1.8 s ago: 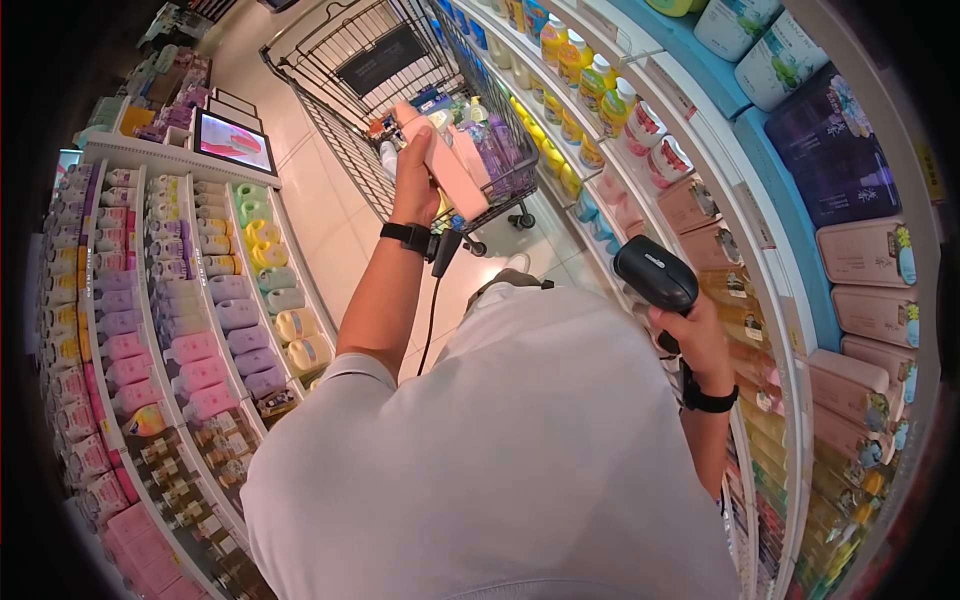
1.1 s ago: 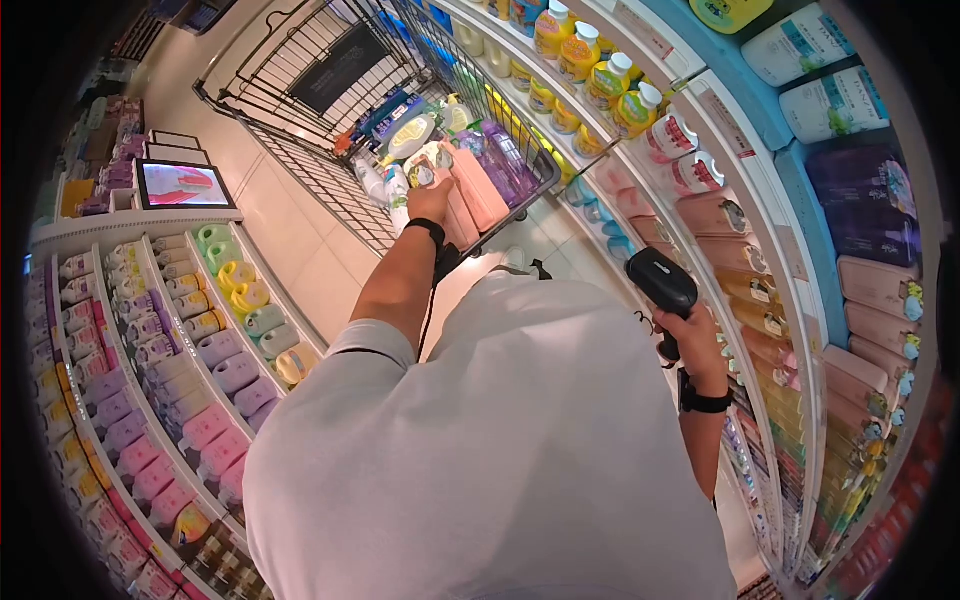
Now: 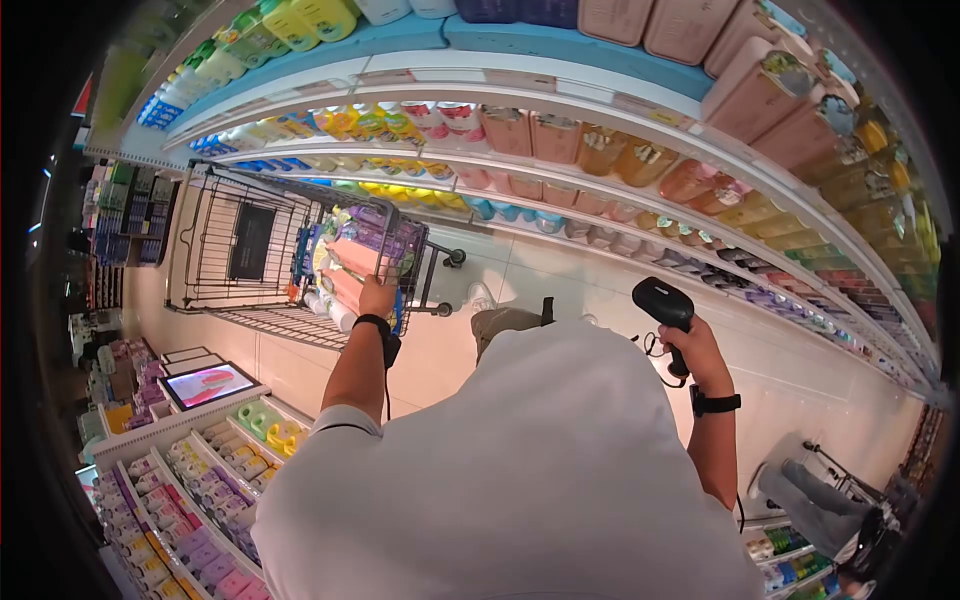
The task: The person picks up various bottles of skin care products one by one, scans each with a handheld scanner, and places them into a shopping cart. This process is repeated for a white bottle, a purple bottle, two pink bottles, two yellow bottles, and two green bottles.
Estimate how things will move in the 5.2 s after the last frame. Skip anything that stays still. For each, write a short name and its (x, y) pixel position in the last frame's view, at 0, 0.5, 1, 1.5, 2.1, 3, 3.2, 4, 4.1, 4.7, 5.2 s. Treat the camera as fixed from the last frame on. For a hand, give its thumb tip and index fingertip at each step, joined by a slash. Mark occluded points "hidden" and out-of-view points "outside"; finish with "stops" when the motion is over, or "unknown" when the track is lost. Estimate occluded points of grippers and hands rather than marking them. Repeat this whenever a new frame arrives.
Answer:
black handheld barcode scanner: (663, 304) (715, 315) (732, 281) (779, 281) (794, 275) (799, 278) (798, 277) (815, 270) (818, 272) (823, 289) (824, 294)
wire shopping cart: (300, 258) (325, 258) (364, 262) (408, 273) (435, 276) (439, 284) stops
pink pump bottle: (754, 90) (754, 90) (754, 90) (754, 90) (754, 90) (765, 92) (769, 95) (707, 209) (717, 233) (782, 260) (797, 261)
left hand: (390, 284)/(379, 282) (425, 285)/(420, 285) (485, 289)/(482, 286) (544, 291)/(537, 295) (580, 304)/(565, 302) (778, 102)/(740, 54) (778, 108)/(743, 62) (650, 213)/(676, 140) (670, 233)/(693, 182) (753, 230)/(755, 200) (776, 242)/(755, 197)
right hand: (663, 331)/(665, 327) (715, 340)/(713, 334) (736, 307)/(731, 300) (789, 304)/(779, 294) (803, 300)/(793, 289) (807, 303)/(798, 293) (805, 303)/(796, 293) (825, 301)/(811, 278) (829, 306)/(814, 280) (834, 324)/(818, 291) (834, 326)/(823, 298)

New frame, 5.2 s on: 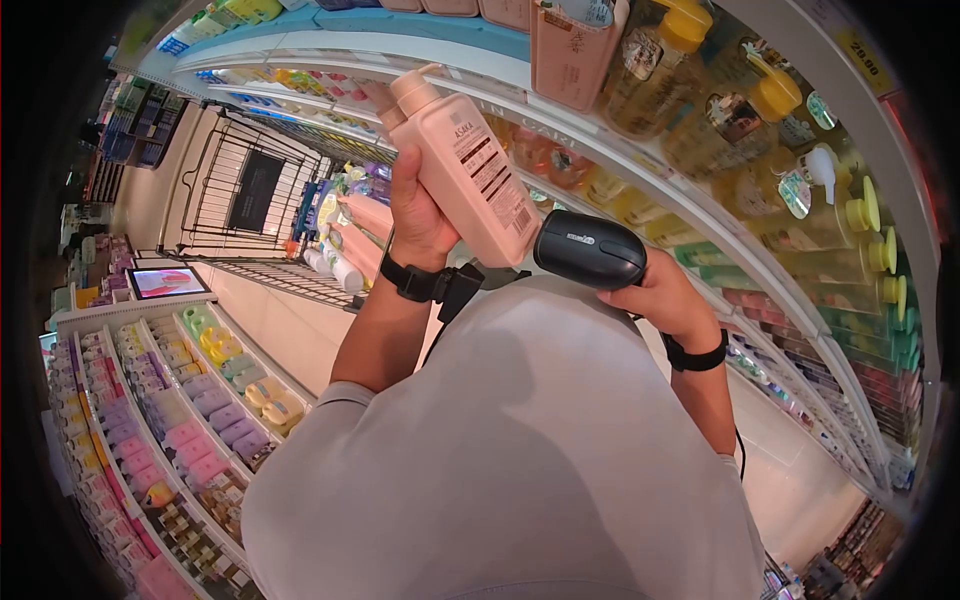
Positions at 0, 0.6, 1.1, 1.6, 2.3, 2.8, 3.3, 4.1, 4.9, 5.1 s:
black handheld barcode scanner: (590, 250) (550, 236) (555, 223) (556, 221) (588, 235) (614, 257) (616, 255) (586, 229) (502, 204) (508, 204)
pink pump bottle: (471, 177) (381, 207) (337, 262) (357, 258) (341, 259) stops
pink pump bottle: (576, 45) (576, 45) (576, 45) (576, 45) (576, 45) (573, 30) (556, 37) (381, 125) (347, 147) (354, 145)
left hand: (401, 148)/(455, 120) (347, 182)/(379, 161) (318, 239)/(319, 243) (344, 242)/(334, 263) (454, 94)/(412, 59) (607, 80)/outside (577, 77)/(485, 8) (301, 122)/(363, 76) (308, 170)/(352, 115) (317, 168)/(361, 112)
right hand: (605, 300)/(589, 256) (572, 277)/(556, 253) (566, 250)/(567, 250) (562, 250)/(565, 249) (592, 266)/(595, 259) (614, 289)/(615, 274) (615, 288)/(617, 276) (591, 275)/(583, 244) (519, 252)/(502, 222) (522, 253)/(507, 222)

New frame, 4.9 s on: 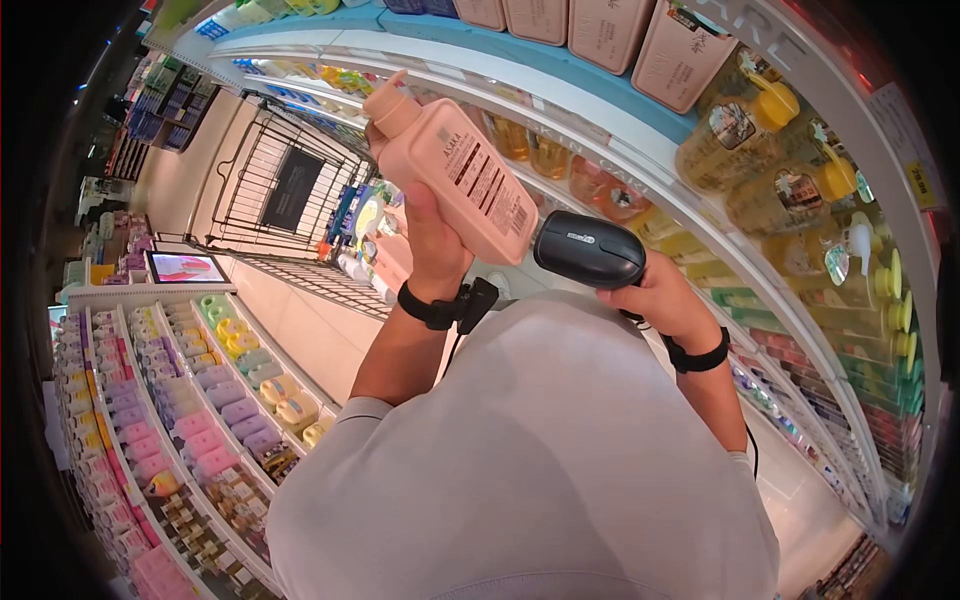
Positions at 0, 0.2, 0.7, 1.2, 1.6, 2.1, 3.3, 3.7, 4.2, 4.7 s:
black handheld barcode scanner: (590, 250) (595, 251) (587, 251) (590, 249) (599, 249) (608, 258) (609, 270) (625, 287) (654, 311) (662, 308)
pink pump bottle: (462, 180) (472, 180) (468, 185) (437, 194) (403, 221) (433, 197) stops
left hand: (402, 192)/(441, 135) (413, 191)/(452, 134) (431, 187)/(449, 133) (423, 173)/(405, 156) (370, 200)/(367, 207) (419, 173)/(383, 190) (440, 171)/(435, 164) (680, 154)/(677, 105) (753, 177)/(717, 90) (756, 181)/(719, 112)
right hand: (603, 299)/(587, 267) (606, 300)/(591, 267) (598, 296)/(584, 265) (604, 289)/(596, 269) (609, 284)/(605, 272) (612, 287)/(613, 277) (610, 299)/(613, 288) (623, 318)/(627, 303) (649, 340)/(649, 329) (658, 341)/(657, 324)

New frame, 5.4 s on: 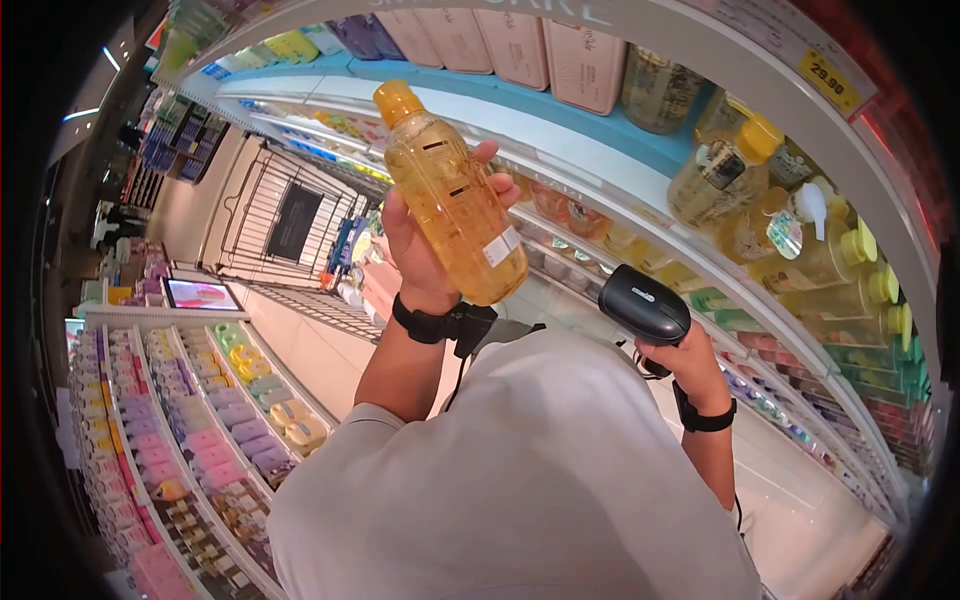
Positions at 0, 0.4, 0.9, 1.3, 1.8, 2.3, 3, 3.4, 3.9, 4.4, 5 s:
black handheld barcode scanner: (643, 306) (566, 295) (515, 265) (462, 240) (442, 237) (428, 232) (508, 255) (520, 264) (542, 269) (552, 280) (580, 308)
yellow pump bottle: (454, 202) (415, 252) (338, 231) (258, 221) (229, 219) (217, 233) (348, 234) (385, 224) (336, 216) stops
left hand: (381, 193)/(455, 136) (371, 232)/(438, 199) (336, 214)/(400, 176) (307, 209)/(362, 163) (311, 202)/(363, 162) (298, 200)/(340, 166) (389, 213)/(394, 221) (411, 213)/(400, 225) (407, 230)/(405, 227) (609, 178)/(620, 117) (711, 205)/(709, 144)
right hand: (641, 349)/(636, 318) (582, 343)/(564, 302) (530, 312)/(516, 276) (467, 280)/(465, 252) (447, 272)/(447, 259) (437, 267)/(438, 257) (505, 281)/(514, 279) (517, 289)/(523, 290) (534, 295)/(541, 294) (539, 306)/(546, 307) (564, 331)/(569, 332)

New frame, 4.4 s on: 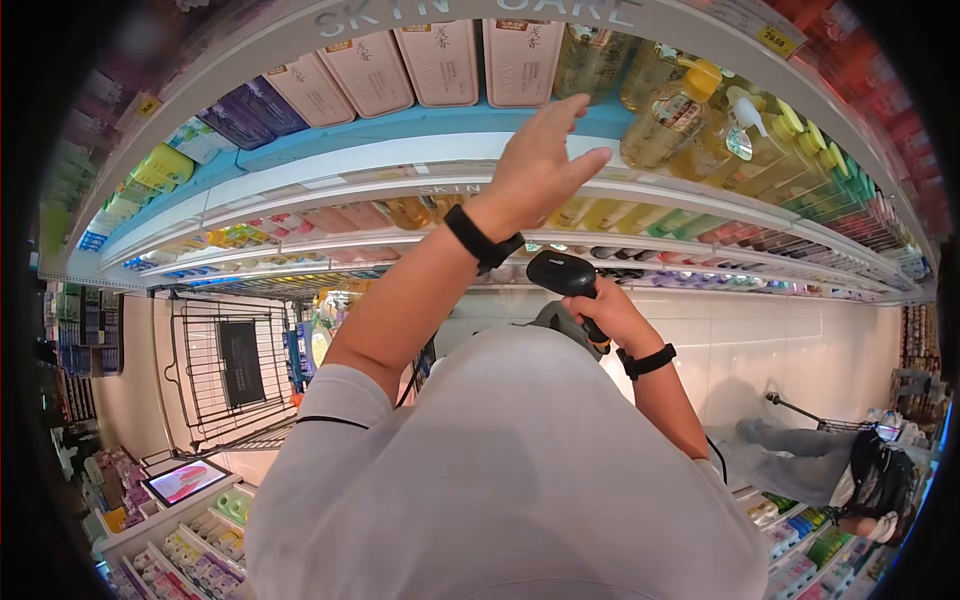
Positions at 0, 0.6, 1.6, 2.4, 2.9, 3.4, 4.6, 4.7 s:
black handheld barcode scanner: (562, 274) (597, 285) (529, 237) (500, 254) (503, 261) (476, 287) (458, 280) (451, 304)
yellow pump bottle: (667, 118) (673, 115) (377, 245) (364, 267) (322, 298) (314, 292) (346, 255) (342, 251)
left hand: (603, 158)/(585, 101) (677, 146)/(649, 97) (326, 264)/(350, 199) (352, 299)/(363, 232) (282, 332)/(319, 233) (286, 340)/(313, 222) (327, 253)/(358, 212) (325, 239)/(364, 208)
right hand: (566, 302)/(568, 300) (596, 312)/(597, 310) (562, 287)/(489, 218) (506, 317)/(487, 230) (513, 329)/(486, 233) (508, 340)/(478, 295) (475, 334)/(434, 249) (474, 355)/(425, 281)

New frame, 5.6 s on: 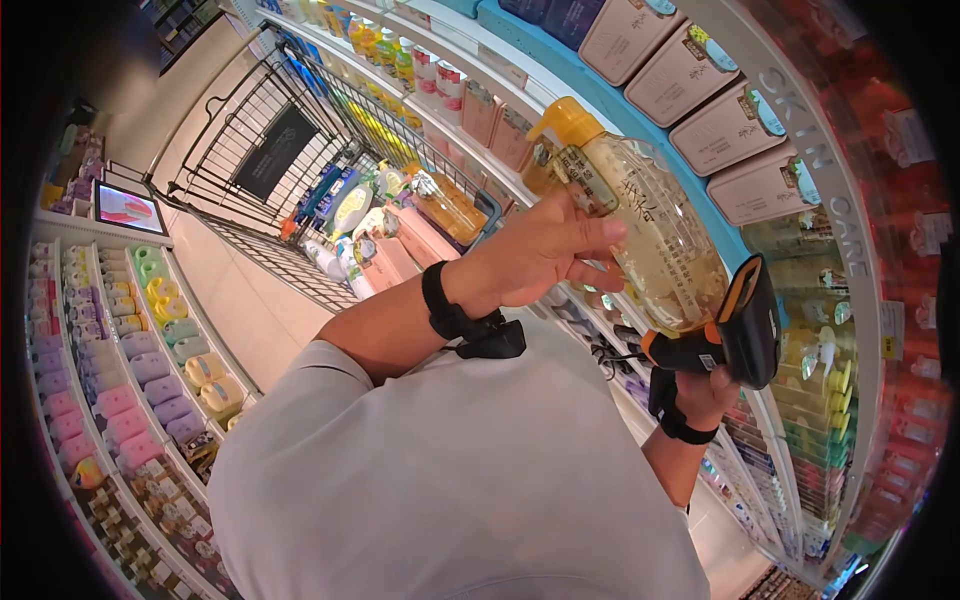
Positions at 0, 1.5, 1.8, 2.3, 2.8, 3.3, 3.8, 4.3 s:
black handheld barcode scanner: (746, 325) (730, 314) (728, 318) (702, 316) (639, 282) (641, 296) stops
yellow pump bottle: (648, 228) (631, 228) (633, 229) (620, 218) (551, 200) (415, 189) (425, 240) (426, 240)
left hand: (620, 224)/(634, 200) (594, 217)/(616, 205) (592, 218)/(616, 203) (584, 212)/(601, 193) (538, 202)/(544, 164) (413, 176)/(402, 178) (420, 218)/(416, 222) (420, 224)/(414, 231)
right hand: (718, 381)/(726, 305) (696, 366)/(715, 307) (700, 373)/(720, 306) (671, 368)/(698, 283) (633, 330)/(628, 239) (635, 337)/(633, 293) stops

